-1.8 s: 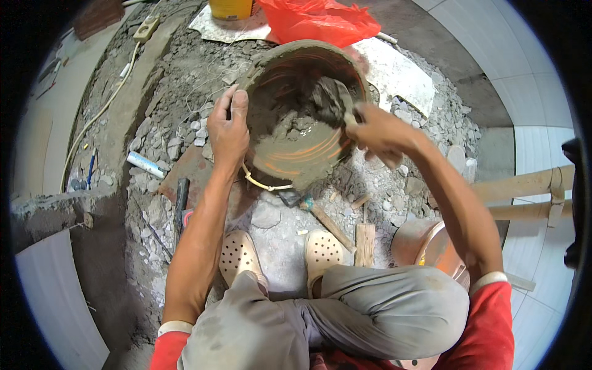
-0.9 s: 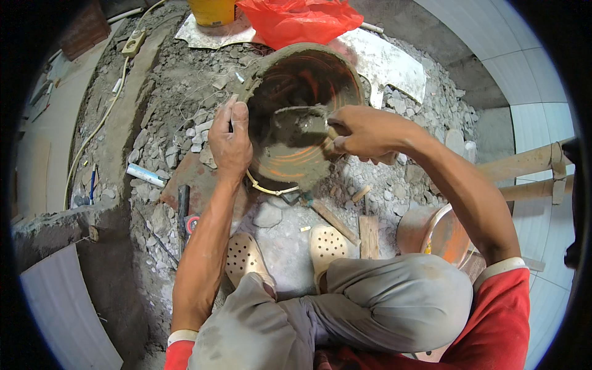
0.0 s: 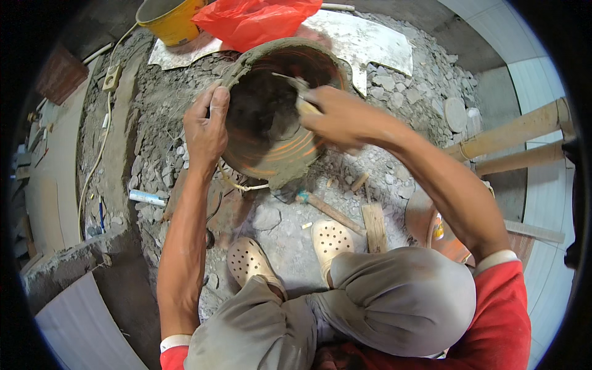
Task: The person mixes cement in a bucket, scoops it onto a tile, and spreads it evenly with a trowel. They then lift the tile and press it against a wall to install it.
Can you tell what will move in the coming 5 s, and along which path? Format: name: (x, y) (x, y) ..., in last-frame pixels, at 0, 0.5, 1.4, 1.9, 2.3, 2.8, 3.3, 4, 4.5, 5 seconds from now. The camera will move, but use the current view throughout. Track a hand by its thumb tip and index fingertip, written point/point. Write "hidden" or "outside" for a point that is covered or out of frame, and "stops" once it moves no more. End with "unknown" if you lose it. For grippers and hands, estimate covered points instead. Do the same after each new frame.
cement-coated mixing bucket: (282, 111) (284, 115) (279, 114) (283, 116) (280, 112) (280, 114) (278, 114) (276, 114) (260, 95) (257, 86)
wooden-handled trowel: (298, 90) (282, 136) (295, 110) (290, 121) (271, 121) (274, 128) (277, 126) (295, 96) (308, 101) (351, 119)
left hand: (225, 91)/(223, 84) (226, 100)/(224, 91) (224, 93)/(223, 85) (225, 98)/(222, 89) (223, 94)/(222, 87) (223, 95)/(222, 87) (222, 97)/(222, 88) (220, 95)/(219, 87) (196, 67)/(205, 69) (193, 62)/(201, 66)
right hand: (307, 122)/(315, 123) (308, 151)/(306, 139) (316, 133)/(322, 127) (315, 146)/(316, 137) (298, 145)/(298, 134) (299, 151)/(298, 140) (305, 151)/(303, 139) (316, 124)/(321, 118) (343, 138)/(341, 117) (383, 153)/(378, 132)

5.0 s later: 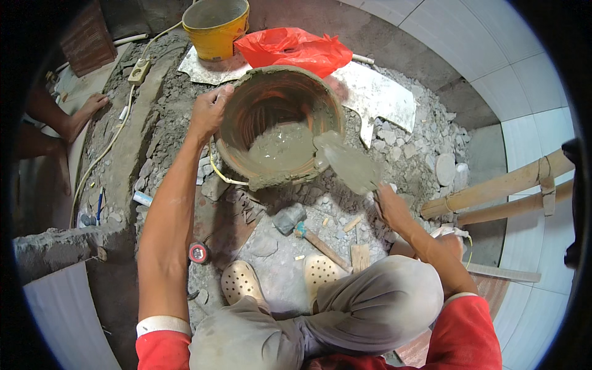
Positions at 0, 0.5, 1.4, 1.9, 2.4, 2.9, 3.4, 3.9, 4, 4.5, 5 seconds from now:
cement-coated mixing bucket: (280, 125) (281, 128) (300, 161) (292, 149) (283, 132) (278, 123) (284, 134) (289, 151) (297, 143) (381, 143) (377, 145)
wooden-handled trowel: (353, 168) (325, 137) (348, 181) (328, 141) (315, 135) (363, 160) (377, 109) (371, 96) (380, 94) (450, 143) (418, 136)
left hand: (230, 87)/(233, 91) (232, 90)/(235, 92) (274, 124)/(273, 114) (255, 114)/(256, 107) (238, 95)/(239, 94) (232, 83)/(231, 93) (239, 115)/(227, 107) (242, 154)/(228, 162) (239, 135)/(225, 143) (353, 114)/(343, 115) (330, 131)/(299, 105)
right hand: (377, 202)/(375, 183) (349, 167)/(351, 186) (369, 201)/(381, 207) (358, 171)/(368, 174) (351, 168)/(353, 155) (390, 186)/(389, 174) (368, 148)/(374, 144) (354, 130)/(353, 129) (362, 129)/(361, 128) (432, 162)/(429, 161) (444, 173)/(447, 163)

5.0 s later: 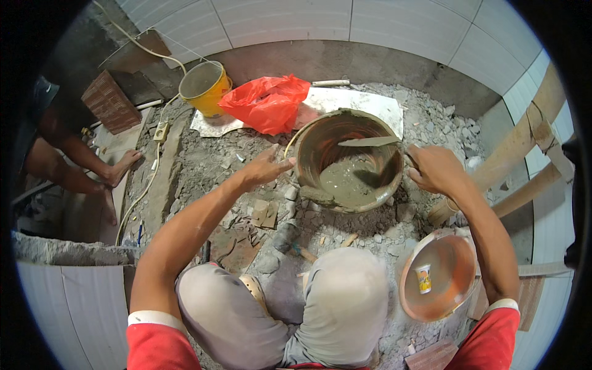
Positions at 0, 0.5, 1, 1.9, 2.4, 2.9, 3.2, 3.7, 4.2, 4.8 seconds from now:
wooden-handled trowel: (377, 142) (366, 150) (365, 144) stops
red and black tape measure: (212, 268) (212, 268) (212, 268) (212, 268) (212, 268) (212, 268) (208, 249) (203, 217) (201, 188) (180, 173)
right hand: (414, 170)/(418, 158) (388, 133)/(390, 129) (353, 42)/(347, 24) (370, 14)/(360, 10) (373, 8)/(360, 1) outside (213, 208)/(212, 204) (223, 213)/(225, 206) (203, 89)/(203, 83) unknown

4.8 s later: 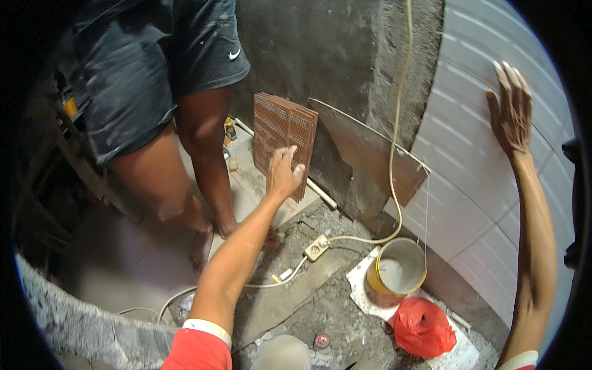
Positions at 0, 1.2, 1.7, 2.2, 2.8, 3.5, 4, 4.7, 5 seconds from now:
white tile with terracotta back: (280, 143) (266, 140) (264, 144) (263, 141) (253, 156) (279, 203) (367, 365) outside outside
left hand: (300, 167)/(293, 147) (268, 126)/(278, 111) (256, 123)/(263, 119) (269, 123)/(244, 111) (239, 129)/(231, 127) (231, 190)/(219, 174) outside outside outside
right hand: (491, 88)/(497, 63) (498, 99)/(503, 75) (502, 100)/(499, 78) (497, 98)/(497, 75) (499, 101)/(501, 82) (474, 106)/(486, 76) (386, 349)/(351, 348) outside outside

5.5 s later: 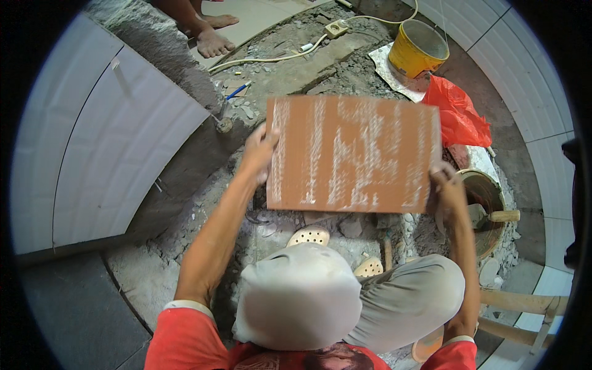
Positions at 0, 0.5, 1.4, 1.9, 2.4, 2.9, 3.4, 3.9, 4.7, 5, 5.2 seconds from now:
wooden-handled trowel: (487, 216) (487, 216) (487, 216) (487, 216) (487, 216) (487, 216) (487, 216) (487, 216) (503, 233) (486, 248) (488, 250)
white tile with terracotta back: (352, 154) (319, 176) (313, 179) (315, 181) (319, 174) (343, 171) (345, 173) (346, 174) (360, 174) stops
left hand: (277, 130)/(280, 124) (264, 167)/(261, 160) (257, 178)/(255, 165) (256, 165)/(257, 175) (258, 154)/(268, 161) (289, 142)/(297, 153) (290, 153)/(289, 159) (294, 164)/(295, 168) (347, 138)/(340, 138) (437, 160)/(421, 161) (453, 163)/(439, 166)
right hand: (433, 171)/(430, 166) (384, 172)/(384, 169) (377, 177)/(380, 175) (422, 201)/(422, 198) (393, 254)/(390, 252) (386, 263)/(383, 260) (405, 260)/(402, 254) (512, 209)/(518, 203) (505, 271)/(510, 266) (465, 290)/(470, 286) (452, 282)/(463, 282)

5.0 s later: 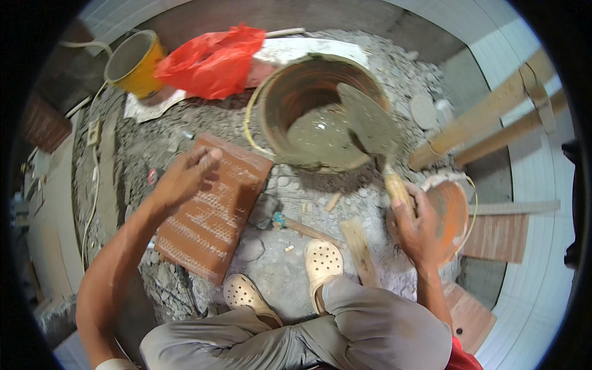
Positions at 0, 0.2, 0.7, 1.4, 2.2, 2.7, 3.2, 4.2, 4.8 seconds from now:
wooden-handled trowel: (374, 131) (380, 127) (383, 126) (375, 111) (380, 122) (432, 80) (412, 46) (468, 3) hidden
left hand: (214, 149)/(217, 157) (241, 116)/(244, 128) (248, 125)/(257, 141) (191, 224)/(188, 218) (178, 250)/(176, 240) (248, 102)/(247, 89) (362, 37)/(344, 26) (160, 353)/(149, 315) unknown
right hand: (396, 200)/(400, 184) (373, 206)/(388, 186) (381, 202)/(390, 189) (385, 186)/(396, 175) (387, 208)/(388, 196) (446, 181)/(439, 161) (435, 151)/(424, 141) unknown

